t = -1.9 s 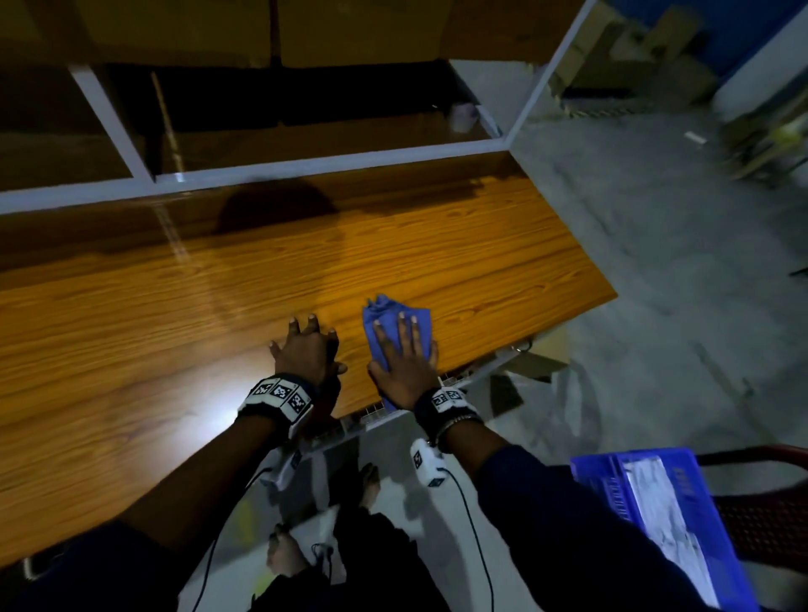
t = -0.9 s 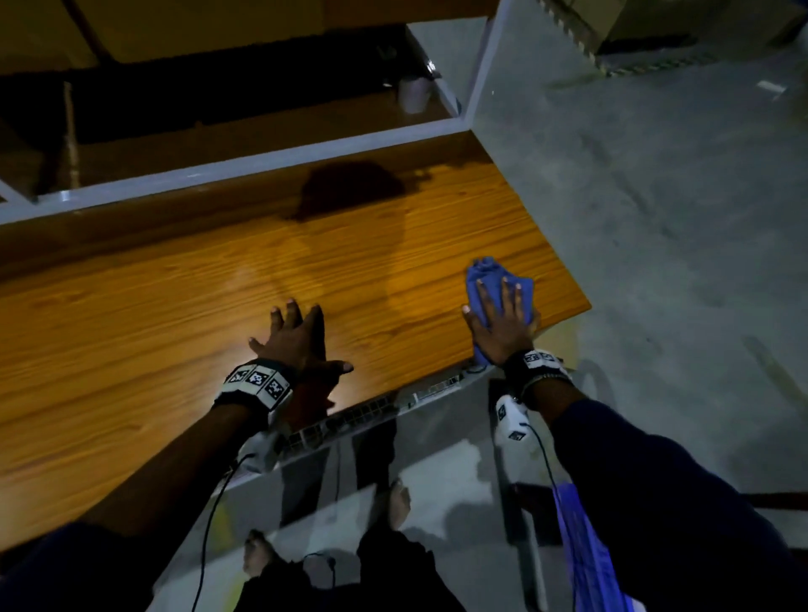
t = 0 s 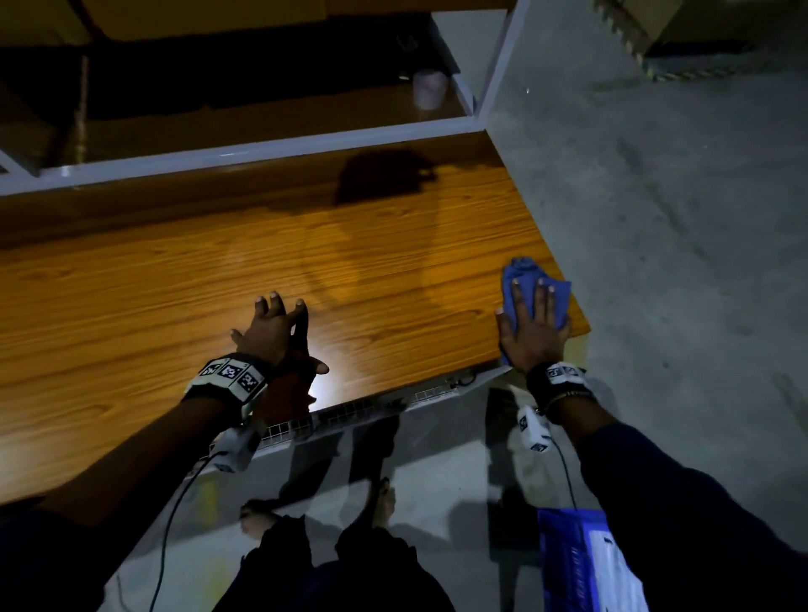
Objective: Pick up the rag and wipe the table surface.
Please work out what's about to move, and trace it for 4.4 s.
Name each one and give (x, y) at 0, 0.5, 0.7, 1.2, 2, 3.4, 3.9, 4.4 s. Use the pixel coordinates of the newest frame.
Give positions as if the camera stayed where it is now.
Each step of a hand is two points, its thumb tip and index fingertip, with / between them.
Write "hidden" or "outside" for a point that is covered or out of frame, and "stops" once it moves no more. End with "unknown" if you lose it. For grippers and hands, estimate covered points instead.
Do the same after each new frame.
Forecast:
blue cloth rag: (534, 300) (401, 320) (354, 327) (424, 296) (555, 269) (465, 253) (530, 230) (436, 234)
left hand: (328, 371)/(303, 304) (325, 371)/(300, 301) (321, 375)/(299, 304) (315, 376)/(302, 307) (321, 342)/(296, 281) (314, 317)/(294, 254) (316, 310)/(298, 236) (309, 310)/(295, 235)
right hand: (504, 312)/(522, 287) (373, 344)/(389, 307) (332, 353)/(342, 314) (399, 313)/(409, 282) (532, 276)/(551, 256) (437, 264)/(450, 235) (514, 232)/(533, 212) (412, 241)/(424, 215)

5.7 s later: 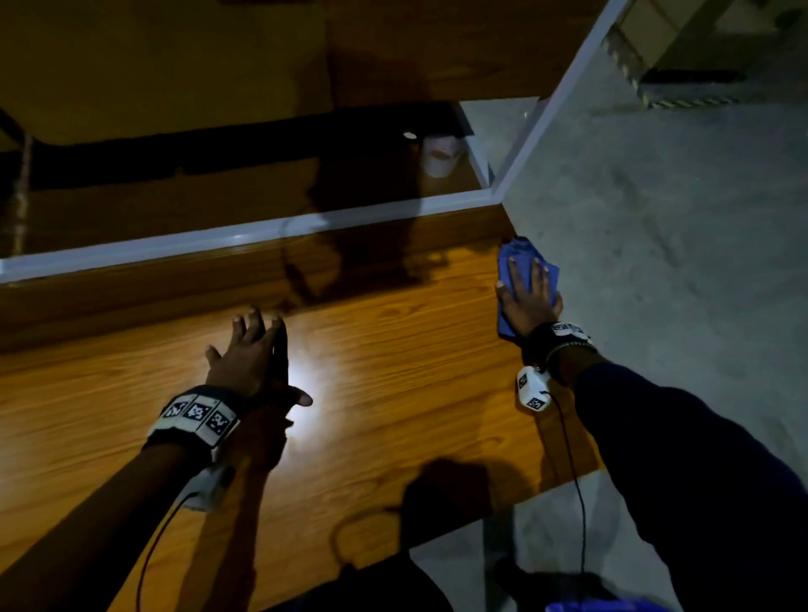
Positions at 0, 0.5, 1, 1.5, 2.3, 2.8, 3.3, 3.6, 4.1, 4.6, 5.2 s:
blue cloth rag: (526, 280) (472, 285) (315, 294) (395, 254) (504, 234) (540, 315) (519, 267) (501, 230) (521, 280) (576, 401) (579, 402)
left hand: (313, 404)/(279, 318) (311, 404)/(274, 316) (247, 387)/(236, 343) (273, 365)/(250, 344) (369, 380)/(346, 303) (369, 383)/(348, 308) (370, 382)/(348, 309) (370, 384)/(347, 311) (370, 381)/(350, 309) (368, 394)/(341, 341) (372, 457)/(339, 378)
right hand: (501, 285)/(514, 261) (443, 289)/(458, 264) (285, 309)/(291, 274) (376, 284)/(375, 257) (488, 247)/(491, 224) (520, 324)/(531, 296) (498, 274)/(508, 250) (486, 243)/(490, 225) (499, 283)/(505, 260) (558, 408)/(567, 375) (557, 411)/(567, 378)

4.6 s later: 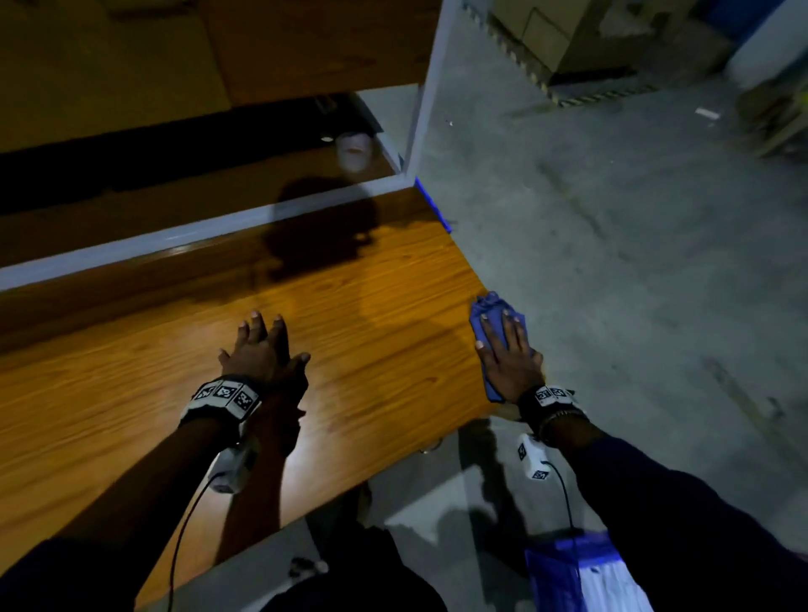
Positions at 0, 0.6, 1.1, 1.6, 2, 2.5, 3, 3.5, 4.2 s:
blue cloth rag: (497, 337) (499, 336) (448, 258) (468, 288) (507, 350) (398, 405) (472, 373) (511, 356) (299, 455)
left hand: (309, 357)/(279, 316) (317, 408)/(280, 347) (321, 405)/(279, 346) (320, 406)/(282, 347) (320, 451)/(286, 378) (316, 478)/(286, 398) (294, 497)/(281, 412) (299, 494)/(280, 410) (225, 535)/(214, 491)
right hand: (482, 345)/(488, 317) (482, 347)/(487, 318) (434, 267)/(436, 244) (452, 296)/(452, 272) (487, 363)/(491, 332) (375, 433)/(382, 391) (448, 392)/(452, 364) (486, 371)/(495, 341) (268, 493)/(275, 443)

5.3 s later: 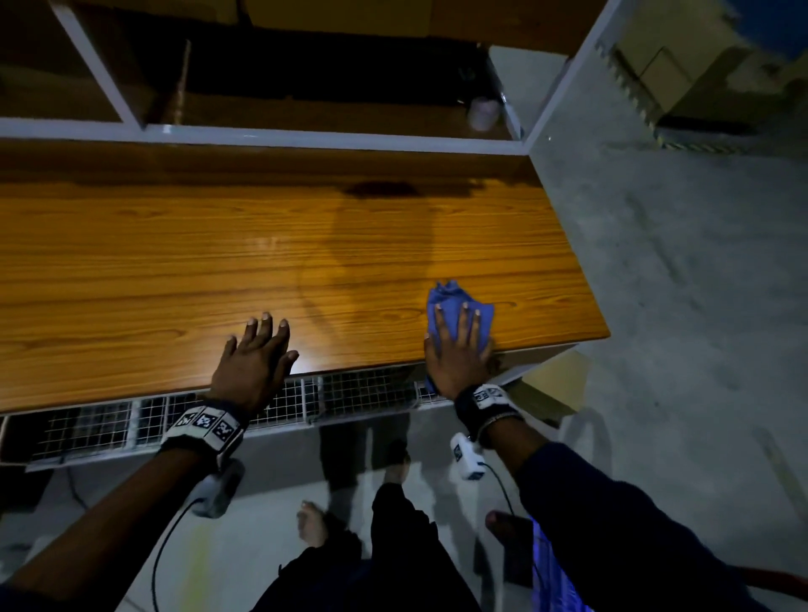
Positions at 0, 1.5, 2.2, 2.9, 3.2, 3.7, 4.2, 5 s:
blue cloth rag: (460, 322) (251, 328) (246, 330) (305, 327) (120, 345) outside (179, 337) outside
left hand: (291, 354)/(283, 325) (275, 343)/(238, 310) (274, 333)/(227, 311) (333, 347)/(300, 308) (156, 354)/(116, 319) (41, 355)/outside (210, 351)/(177, 315) outside
right hand: (429, 338)/(443, 310) (388, 322)/(385, 293) (387, 320)/(385, 292) (347, 324)/(351, 295) (274, 337)/(283, 301) (243, 338)/(259, 296) (223, 341)/(235, 307) (70, 358)/(98, 310)

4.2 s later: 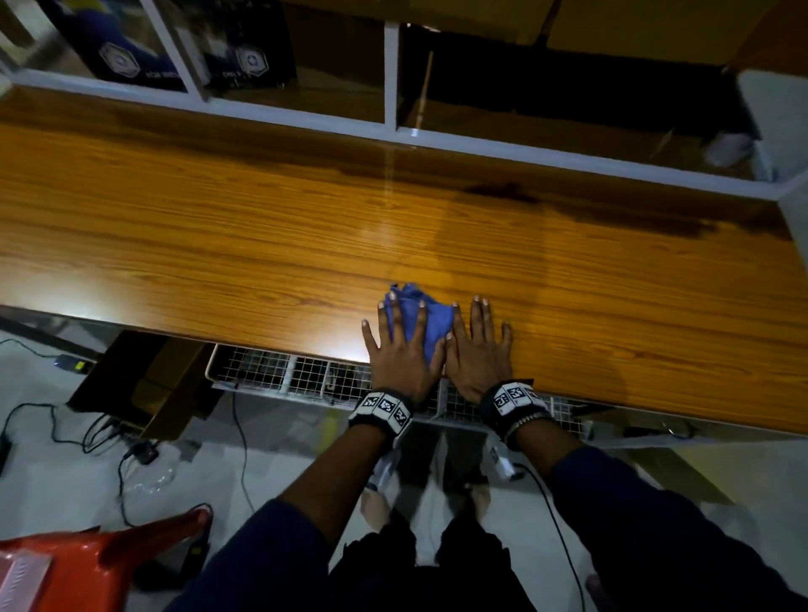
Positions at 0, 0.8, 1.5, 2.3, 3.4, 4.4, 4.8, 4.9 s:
blue cloth rag: (418, 324) (187, 289) (316, 313) (103, 296) (209, 301) (103, 278) (166, 293) (160, 291)
left hand: (442, 344)/(419, 305) (212, 296)/(181, 265) (336, 329)/(315, 291) (131, 298)/(102, 267) (235, 318)/(214, 283) (131, 286)/(106, 257) (194, 312)/(171, 271) (188, 312)/(166, 270)
right hand: (451, 337)/(460, 307) (339, 322)/(357, 285) (343, 324)/(357, 287) (325, 317)/(357, 290) (273, 310)/(302, 282) (186, 293)/(209, 263) (205, 278)/(209, 253) (200, 281)/(202, 247)

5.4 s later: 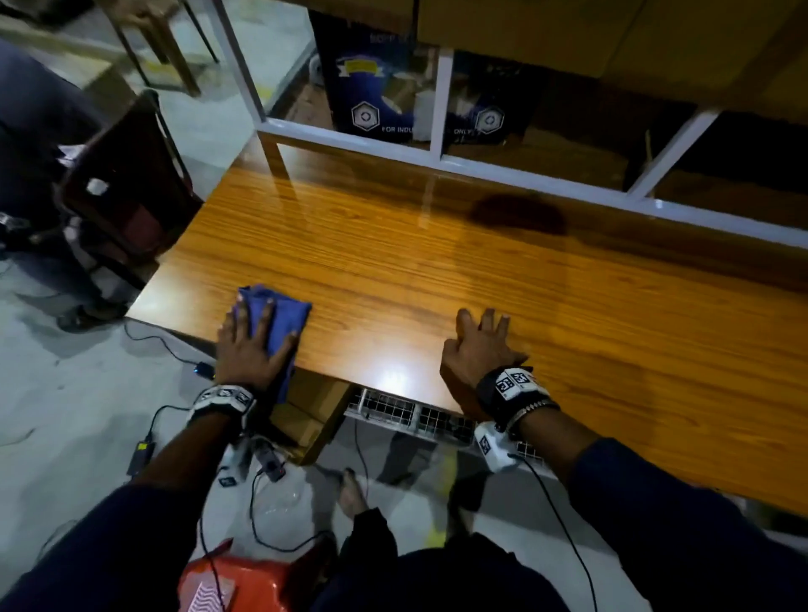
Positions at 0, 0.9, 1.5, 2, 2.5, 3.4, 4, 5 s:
blue cloth rag: (271, 332) (338, 341) (279, 323) (171, 299) (241, 311) (186, 293) (234, 205) (175, 285)
left hand: (290, 360)/(293, 325) (363, 356)/(337, 319) (300, 342)/(279, 307) (185, 328)/(193, 297) (260, 329)/(240, 294) (208, 302)/(185, 263) (246, 213)/(237, 185) (192, 302)/(182, 260)
right hand: (452, 343)/(461, 317) (393, 323)/(409, 288) (389, 323)/(407, 289) (381, 331)/(401, 294) (305, 304)/(315, 267) (298, 280)/(320, 247) (291, 280)/(319, 247) (298, 279)/(326, 246)

